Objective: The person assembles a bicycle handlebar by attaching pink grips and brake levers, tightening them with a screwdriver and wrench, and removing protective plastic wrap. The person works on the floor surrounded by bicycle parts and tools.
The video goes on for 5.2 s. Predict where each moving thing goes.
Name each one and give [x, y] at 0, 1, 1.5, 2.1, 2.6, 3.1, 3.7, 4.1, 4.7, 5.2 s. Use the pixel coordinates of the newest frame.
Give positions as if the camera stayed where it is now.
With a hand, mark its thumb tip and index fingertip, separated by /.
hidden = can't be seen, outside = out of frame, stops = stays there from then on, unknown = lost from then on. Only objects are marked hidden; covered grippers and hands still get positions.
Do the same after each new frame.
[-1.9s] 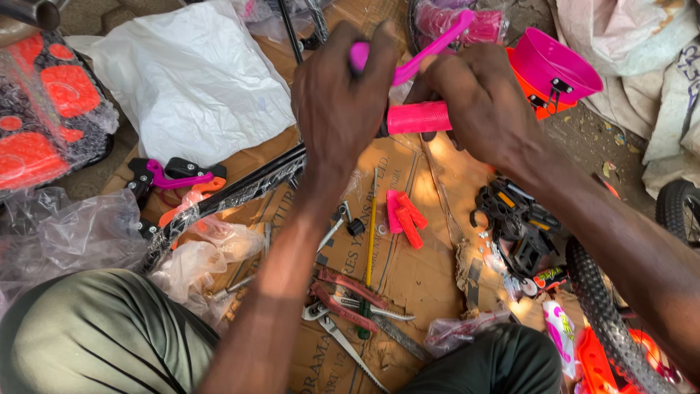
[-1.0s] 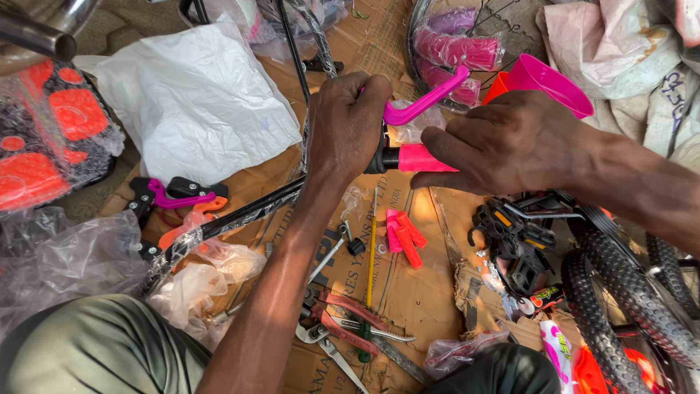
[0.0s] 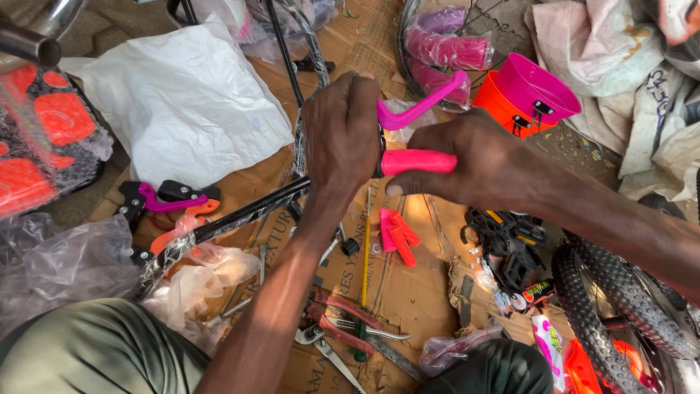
black bicycle handlebar: [257, 208] [334, 150] [358, 221] [291, 170] [283, 135] [257, 146] [264, 134] [268, 132] stops
pink rubber grip: [419, 162] [479, 63] outside [221, 97] [259, 69] [221, 81] [228, 71] [232, 69] [239, 66] [230, 64]
strip of clear plastic wrap: hidden hidden [453, 303] [458, 143] [421, 121] [410, 120] [415, 123] [419, 123] [455, 116] [457, 79]
left hand: [364, 78]/[363, 104] [415, 39]/[410, 39] outside [421, 200]/[407, 140] [370, 136]/[373, 119] [352, 137]/[357, 119] [358, 138]/[365, 109] [361, 136]/[364, 114] stops
right hand: [398, 200]/[404, 170] [473, 177]/[513, 150] [472, 337]/[463, 295] [446, 154]/[457, 117] [504, 173]/[512, 141] [414, 154]/[405, 152] [467, 133]/[475, 107] [479, 128]/[482, 120] [485, 119]/[472, 108] [454, 69]/[448, 83]

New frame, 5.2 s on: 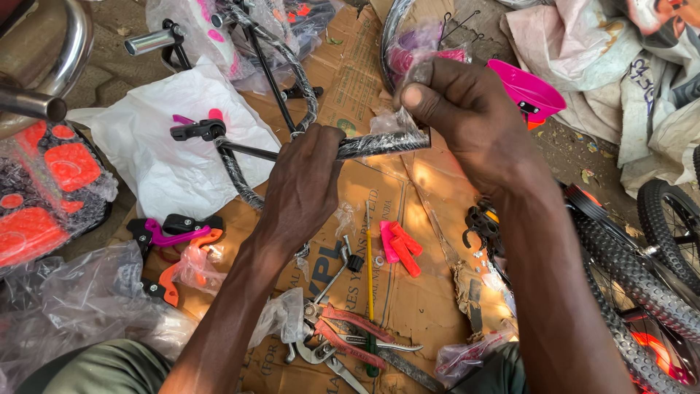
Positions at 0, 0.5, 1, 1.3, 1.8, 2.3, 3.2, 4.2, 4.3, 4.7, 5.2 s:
black bicycle handlebar: [252, 164] [251, 166] [251, 167] [253, 165] [252, 167] [254, 167] [250, 165] [245, 161] [250, 162] [271, 161] [268, 175]
pink rubber grip: [215, 115] [211, 116] [215, 118] [212, 115] [208, 119] [206, 120] [199, 116] [207, 117] [217, 116] [241, 109] [217, 107]
magenta and black brake lever: [162, 235] [162, 235] [162, 235] [162, 235] [162, 235] [162, 235] [162, 235] [398, 255] [461, 219] [464, 162] [460, 151]
strip of clear plastic wrap: [407, 104] [409, 164] [386, 179] [392, 103] [352, 204] [335, 182] [282, 393] [281, 383] stops
left hand: [335, 161]/[338, 146] [332, 164]/[334, 150] [354, 161]/[338, 147] [363, 170]/[340, 138] [340, 181]/[339, 130] [332, 188]/[329, 112] [327, 164]/[336, 146] [374, 170]/[349, 141] [380, 177]/[359, 145] [414, 180]/[390, 141] [446, 184]/[431, 114]
right hand: [402, 97]/[401, 108] [421, 171]/[419, 174] [396, 232]/[388, 229] [429, 99]/[427, 75] [359, 236]/[364, 216] [340, 183]/[342, 174] [321, 391]/[310, 377] [448, 248]/[440, 248] [513, 224]/[503, 226] [534, 164]/[527, 162] [533, 132]/[536, 133]

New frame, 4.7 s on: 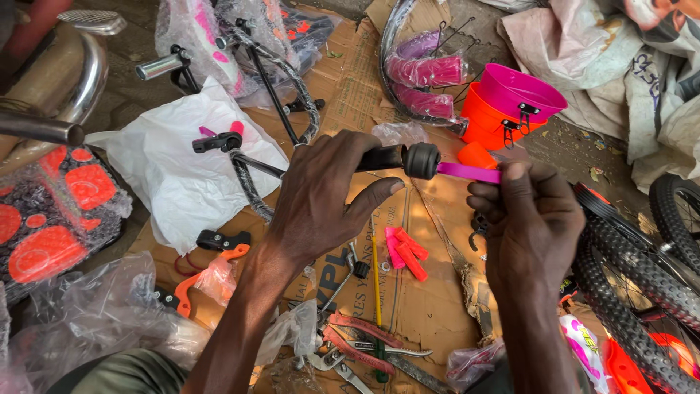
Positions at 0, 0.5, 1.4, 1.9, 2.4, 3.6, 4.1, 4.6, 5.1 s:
black bicycle handlebar: [266, 175] [263, 189] [258, 199] [268, 192] [280, 185] [274, 167] [274, 170] [263, 174] [267, 173]
pink rubber grip: [236, 128] [214, 128] [210, 150] [233, 142] [255, 129] [257, 121] [255, 124] [248, 128] [249, 130]
magenta and black brake lever: [448, 167] [437, 159] [427, 166] [441, 164] [449, 160] [451, 155] [434, 151] [403, 172] [388, 176]
red-handled pliers: [352, 339] [352, 339] [344, 338] [494, 273] [510, 228] [699, 322] [619, 221] [469, 211] [383, 246]
left hand: [401, 188]/[377, 151] [429, 189]/[411, 125] [413, 189]/[397, 135] [414, 192]/[402, 134] [415, 192]/[402, 132] [412, 207]/[376, 125] [383, 207]/[350, 113] [320, 152]/[321, 100] [371, 181]/[355, 131]
right hand: [517, 167]/[511, 165] [508, 138]/[512, 138] [357, 367]/[364, 330] [507, 328]/[460, 269] [555, 265]/[456, 247] outside/[594, 218] [657, 285]/[579, 217] [499, 241]/[418, 241] [408, 267]/[367, 294]

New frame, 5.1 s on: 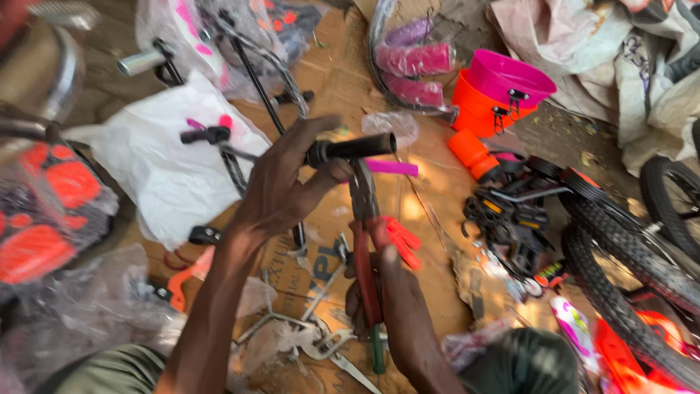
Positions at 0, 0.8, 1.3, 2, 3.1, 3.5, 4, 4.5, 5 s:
pink rubber grip: [225, 121] [224, 141] [222, 136] [222, 132] [206, 129] [211, 130] [206, 127] [214, 135] [210, 124]
pink rubber grip: [383, 238] [383, 238] [425, 241] [446, 150] [405, 134] [402, 137] [398, 142] [376, 153] [384, 136]
magenta and black brake lever: [366, 164] [352, 188] [356, 181] [369, 185] [369, 179] [358, 172] [355, 171] [354, 177] [340, 164]
red-handled pliers: [366, 235] [325, 314] stops
left hand: [350, 170]/[334, 121] [349, 174]/[334, 166] [356, 168]/[328, 166] [367, 172]/[357, 156] [365, 173]/[338, 124] [337, 199]/[344, 166] [356, 181]/[333, 143] [364, 181]/[335, 141] [311, 172]/[298, 156]
right hand: [392, 254]/[354, 283] [375, 247]/[390, 234] [432, 238]/[419, 227] [427, 172]/[426, 140] [374, 153]/[393, 152] [376, 154]/[390, 154] [384, 89]/[366, 100] [376, 77]/[352, 100] [342, 354]/[351, 301]

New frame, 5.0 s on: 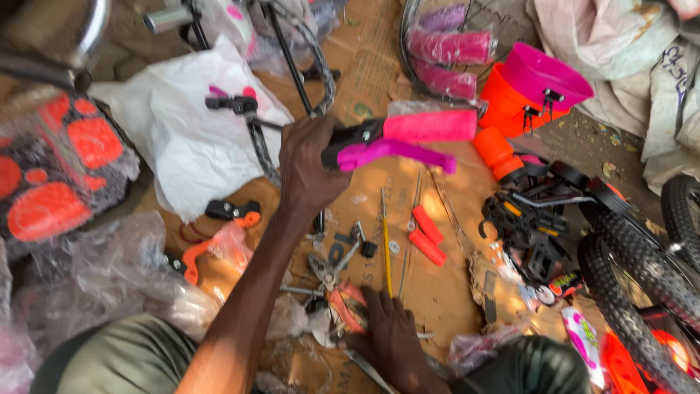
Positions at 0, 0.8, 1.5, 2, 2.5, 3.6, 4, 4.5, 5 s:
black bicycle handlebar: [271, 137] [265, 129] [265, 130] [271, 135] [288, 147] [280, 126] [312, 188] [379, 201] [382, 164]
pink rubber grip: [249, 93] [240, 85] [241, 84] [243, 89] [260, 106] [264, 32] [338, 49] [494, 182] [515, 185]
pink rubber grip: [430, 126] [427, 131] [426, 135] [431, 137] [435, 147] [431, 217] [399, 389] [185, 333] [188, 158]
magenta and black brake lever: [380, 150] [378, 153] [354, 160] [363, 161] [382, 170] [370, 229] [325, 375] [194, 250] [232, 113]
red-handled pliers: [341, 295] [527, 226] [387, 210] [365, 300] [364, 324] stops
left hand: [348, 155]/[337, 137] [354, 157]/[326, 102] [355, 144]/[318, 91] [364, 155]/[348, 141] [389, 166]/[351, 162] [370, 174]/[356, 154] [352, 260]/[364, 227] [329, 239]/[327, 205] [252, 114]/[265, 108]
right hand: [353, 340]/[365, 289] [448, 242]/[441, 231] [360, 233]/[363, 224] [369, 327]/[378, 312] [439, 169]/[444, 130] [421, 244]/[428, 206] [452, 224]/[456, 174] [482, 186]/[498, 148] [519, 193]/[529, 149]

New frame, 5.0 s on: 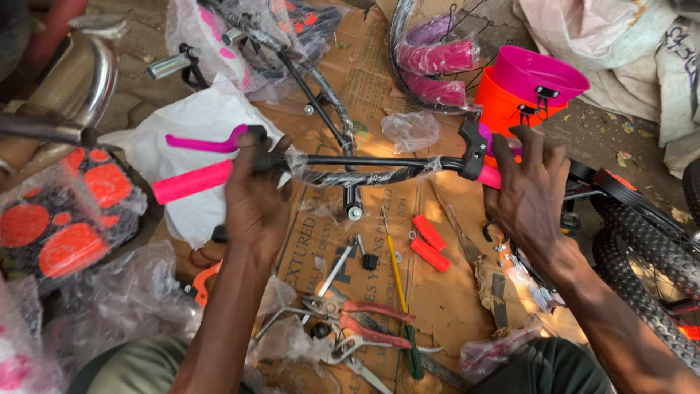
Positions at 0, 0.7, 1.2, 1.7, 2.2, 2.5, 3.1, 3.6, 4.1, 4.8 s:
black bicycle handlebar: [361, 170] [358, 160] [363, 157] [381, 200] [383, 201] [377, 163] [352, 158] [354, 158] [358, 151] [364, 159]
pink rubber grip: [491, 176] [491, 165] [489, 166] [454, 244] [450, 244] [426, 211] [424, 205] [427, 200] [432, 195] [424, 203]
pink rubber grip: [195, 182] [205, 167] [213, 150] [308, 162] [305, 160] [275, 143] [250, 182] [251, 189] [253, 186] [262, 172]
magenta and black brake lever: [227, 141] [232, 122] [236, 110] [338, 123] [332, 119] [317, 92] [286, 142] [279, 148] [272, 148] [284, 135]
yellow screwdriver with green handle: [401, 295] [401, 295] [401, 295] [401, 295] [391, 278] [398, 287] [450, 277] [354, 240] [373, 234] [511, 230]
left hand: [242, 140]/[256, 134] [228, 134]/[246, 125] [202, 122]/[207, 132] [309, 128]/[309, 126] [271, 129]/[311, 122] [241, 119]/[314, 104] [189, 180]/[285, 156] [200, 180]/[276, 153] [207, 171]/[256, 153] [210, 161]/[285, 140]
right hand: [498, 183]/[498, 141] [492, 169]/[494, 129] [487, 172]/[494, 139] [402, 265]/[418, 231] [384, 302]/[383, 290] [400, 301]/[405, 284] [452, 282]/[438, 265] [379, 238]/[354, 238] [394, 254]/[370, 244] [432, 256]/[432, 249]

